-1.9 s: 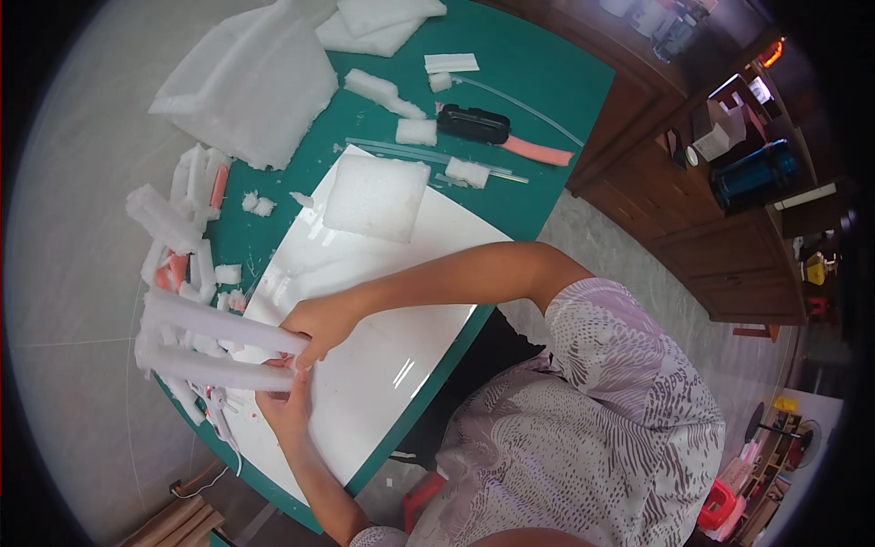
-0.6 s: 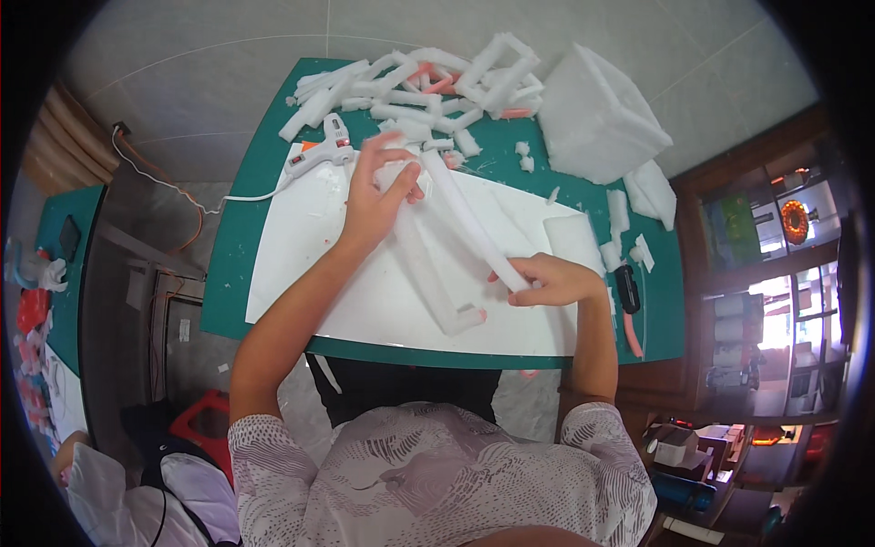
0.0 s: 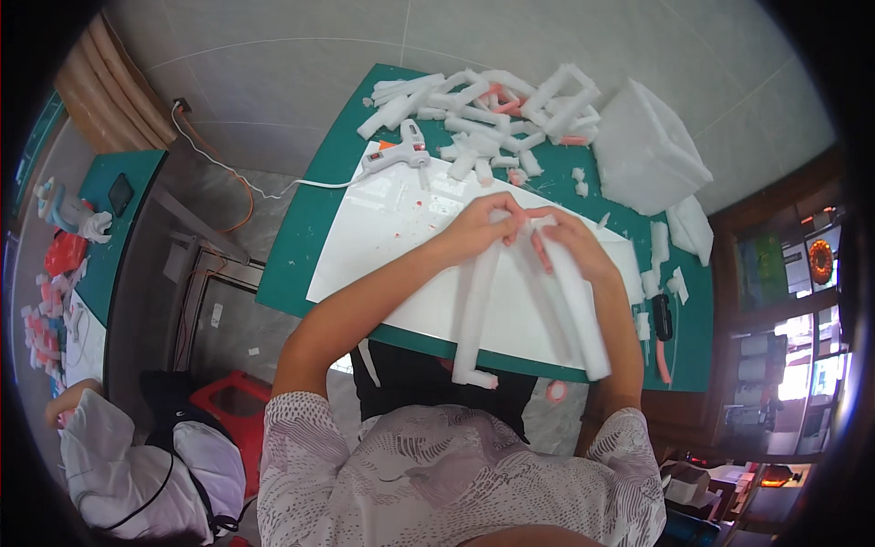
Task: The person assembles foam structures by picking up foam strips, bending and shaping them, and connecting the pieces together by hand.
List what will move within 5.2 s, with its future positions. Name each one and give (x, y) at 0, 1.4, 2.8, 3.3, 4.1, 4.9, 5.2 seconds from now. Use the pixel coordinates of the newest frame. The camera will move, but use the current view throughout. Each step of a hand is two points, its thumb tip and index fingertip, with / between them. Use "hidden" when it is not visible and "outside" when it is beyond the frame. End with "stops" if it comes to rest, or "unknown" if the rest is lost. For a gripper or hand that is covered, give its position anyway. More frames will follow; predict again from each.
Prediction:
long white foam strip with pink tip: (473, 304) (473, 267) (525, 167) (475, 137) (427, 84) (476, 105) (476, 105)
long straight white foam strip: (577, 304) (558, 269) (556, 224) (556, 224) (556, 224) (563, 275) (557, 221)
small white and pink foam piece: hidden hidden (535, 254) (534, 260) (527, 233) (581, 216) (565, 215)
left hand: (521, 219)/(518, 220) (507, 224)/(515, 219) (506, 215)/(509, 199) (481, 184)/(480, 191) (376, 104)/(372, 79) (540, 293)/(538, 278) (484, 241)/(494, 233)
right hand: (543, 231)/(529, 215) (564, 221)/(550, 214) (514, 264)/(517, 247) (527, 257)/(528, 244) (519, 236)/(526, 228) (573, 207)/(571, 209) (559, 208)/(561, 211)

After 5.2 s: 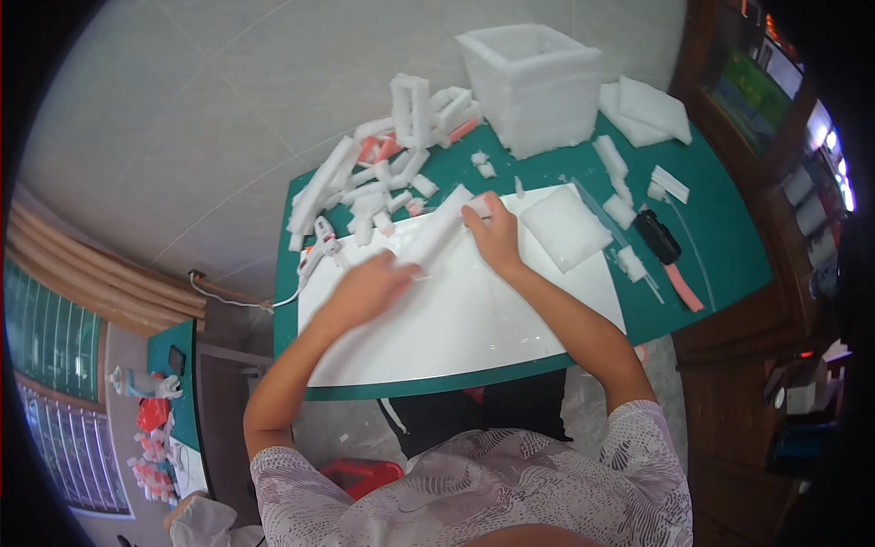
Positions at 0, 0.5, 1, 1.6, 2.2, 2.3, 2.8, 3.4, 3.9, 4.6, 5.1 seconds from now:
long straight white foam strip: (435, 232) (307, 158) (314, 171) (312, 178) stops
small white and pink foam piece: (480, 206) (464, 217) (456, 227) (449, 235) (453, 232) (451, 234) (453, 234) (451, 244) (418, 230) (291, 182) (287, 197)
white hot glue gun: (323, 245) (323, 245) (323, 245) (316, 245) (323, 252) (326, 254) stops
left hand: (400, 283)/(411, 270) (288, 190)/(286, 164) (296, 185)/(299, 175) (308, 257)/(306, 243) (309, 273)/(306, 257) (310, 276)/(308, 260) (311, 289)/(310, 272) (450, 276)/(456, 235) (414, 245)/(419, 216) (290, 178)/(286, 175) (286, 177)/(289, 189)
right hand: (467, 206)/(475, 205) (450, 222)/(463, 214) (445, 232)/(455, 223) (442, 238)/(443, 226) (446, 239)/(447, 228) (446, 239)/(448, 228) (446, 241)/(447, 230) (453, 242)/(431, 228) (449, 229)/(420, 223) (447, 227)/(457, 238) (453, 220)/(460, 234)

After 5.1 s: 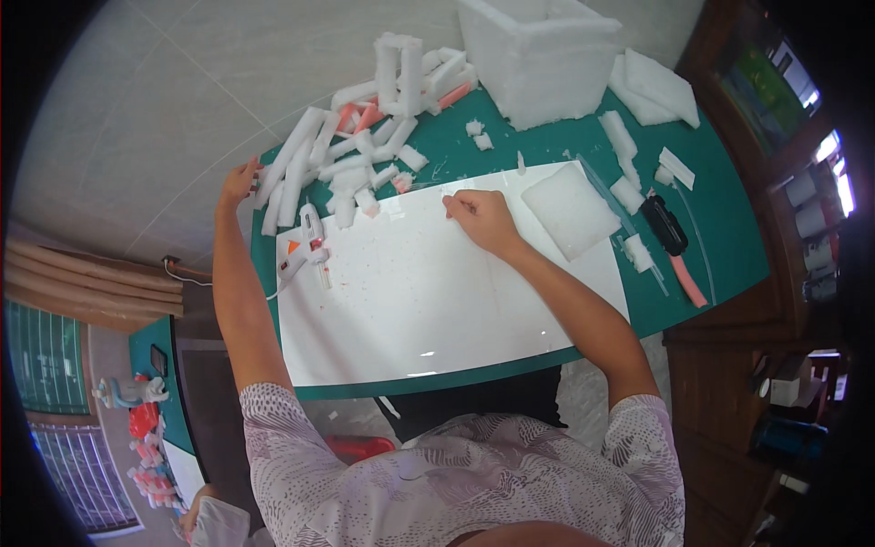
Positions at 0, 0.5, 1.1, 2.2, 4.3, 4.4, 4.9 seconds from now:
large rectangular white foam frame: (399, 74) (399, 74) (399, 74) (399, 74) (410, 246) (401, 253) (416, 244)
left hand: (258, 155)/(261, 167) (256, 158)/(260, 170) (274, 165)/(266, 173) (283, 147)/(280, 146) (475, 252)/(452, 220) (465, 255)/(440, 225) (469, 256)/(450, 232)
right hand: (447, 202)/(455, 217) (448, 203)/(455, 216) (449, 204)/(455, 217) (448, 206)/(458, 219) (461, 227)/(460, 203) (444, 229)/(444, 219) (445, 230)/(451, 222)

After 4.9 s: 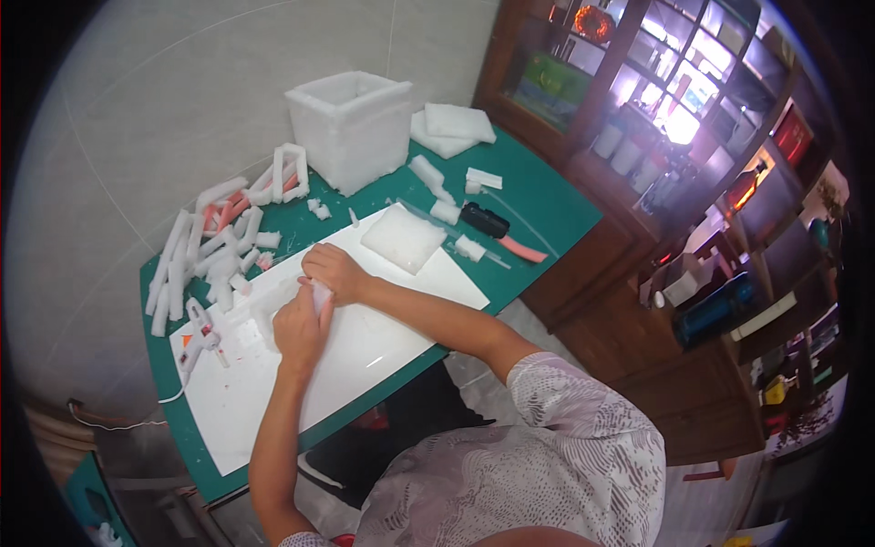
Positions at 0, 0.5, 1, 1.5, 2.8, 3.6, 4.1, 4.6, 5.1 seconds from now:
large rectangular white foam frame: (284, 304) (284, 308) (305, 305) (310, 316) (308, 302) (282, 309) (290, 323) (314, 365) (276, 389)
left hand: (330, 302)/(309, 286) (335, 309)/(320, 301) (351, 311)/(335, 294) (304, 282)/(302, 267) (285, 279)/(276, 258) (258, 288)/(243, 279) (296, 377)/(279, 333) (301, 334)/(282, 313) (284, 368)/(287, 330)
right hand: (304, 288)/(307, 279) (299, 285)/(307, 280) (311, 247)/(316, 244) (298, 276)/(302, 268) (297, 267)/(298, 250) (287, 329)/(280, 301) (287, 317)/(278, 297) (299, 349)/(292, 335) (310, 345)/(316, 342)

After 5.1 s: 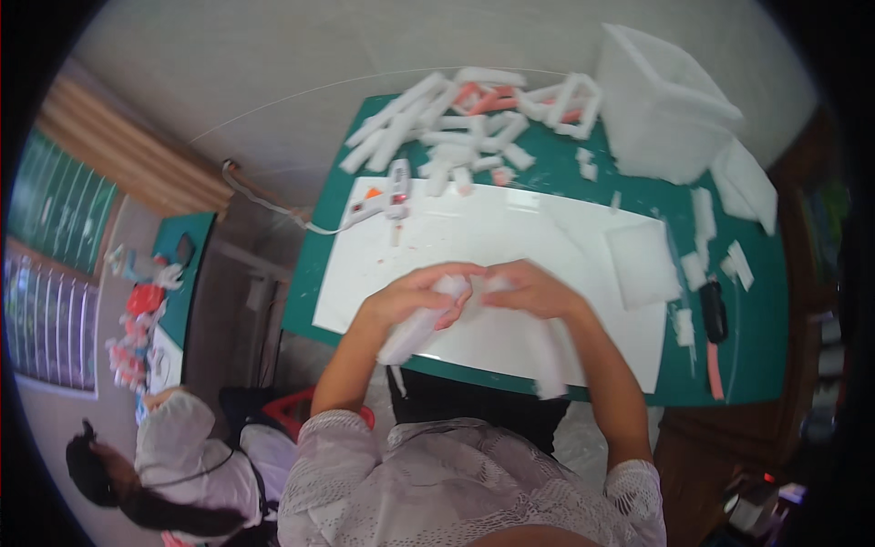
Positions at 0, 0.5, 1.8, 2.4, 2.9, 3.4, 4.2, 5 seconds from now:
large rectangular white foam frame: (421, 323) (510, 320) (461, 421) (357, 379) (389, 72) (410, 82) stops
short white foam block: hidden (552, 231) (536, 239) (514, 225) (496, 214) stops
left hand: (446, 303)/(478, 269) (528, 275)/(527, 261) (475, 423)/(485, 393) (362, 363)/(352, 335) (407, 75)/(411, 56) (422, 74)/(424, 61) (428, 49)/(422, 51) (551, 84)/(539, 64)
right hand: (488, 297)/(496, 295) (535, 223)/(529, 232) (527, 251)/(536, 220) (530, 212)/(536, 169) (543, 240)/(546, 221) (531, 241)/(532, 225) (533, 239)/(532, 218) (529, 232)/(533, 209)

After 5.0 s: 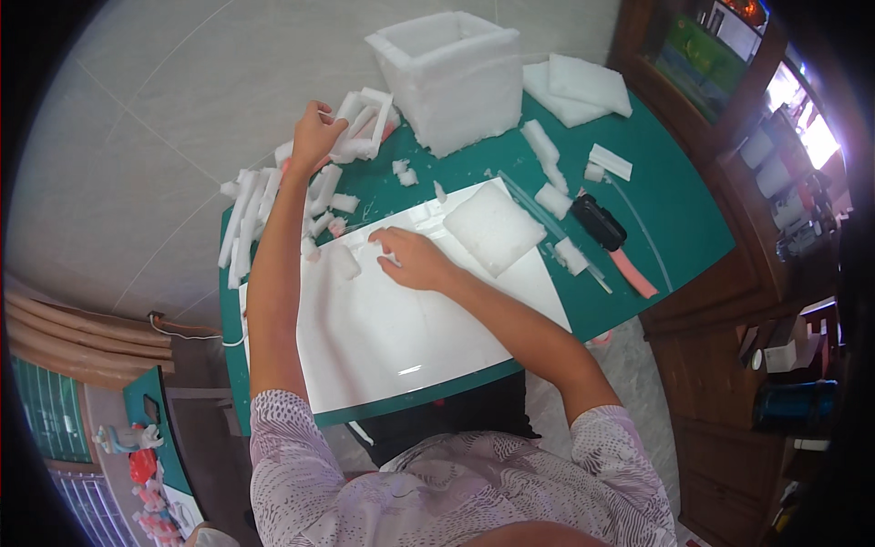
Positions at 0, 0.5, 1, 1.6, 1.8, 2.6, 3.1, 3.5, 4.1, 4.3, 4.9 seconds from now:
small white foam frame: (338, 133) (378, 309) (352, 343) (390, 294) (383, 310) (301, 447) (438, 421) (431, 425) (424, 419) (433, 418) (392, 447)
short white foam strip: hidden hidden (424, 304) (440, 332) (447, 341) (444, 317) (354, 378) (361, 380) (395, 360) (412, 359) (436, 224)
left hand: (346, 123)/(330, 111) (365, 314)/(344, 256) (314, 344)/(311, 323) (393, 302)/(380, 277) (380, 325)/(367, 310) (299, 442)/(303, 437) (435, 432)/(435, 409) (431, 440)/(434, 414) (430, 435)/(430, 413) (436, 435)/(440, 414) (404, 448)/(409, 436)
right hand: (383, 261)/(375, 241) (371, 292)/(365, 270) (415, 274)/(405, 258) (403, 292)/(386, 268) (402, 312)/(376, 300) (417, 324)/(387, 330) (348, 377)/(330, 370) (370, 403)/(347, 341) (392, 392)/(384, 341) (411, 400)/(394, 345) (430, 268)/(412, 214)

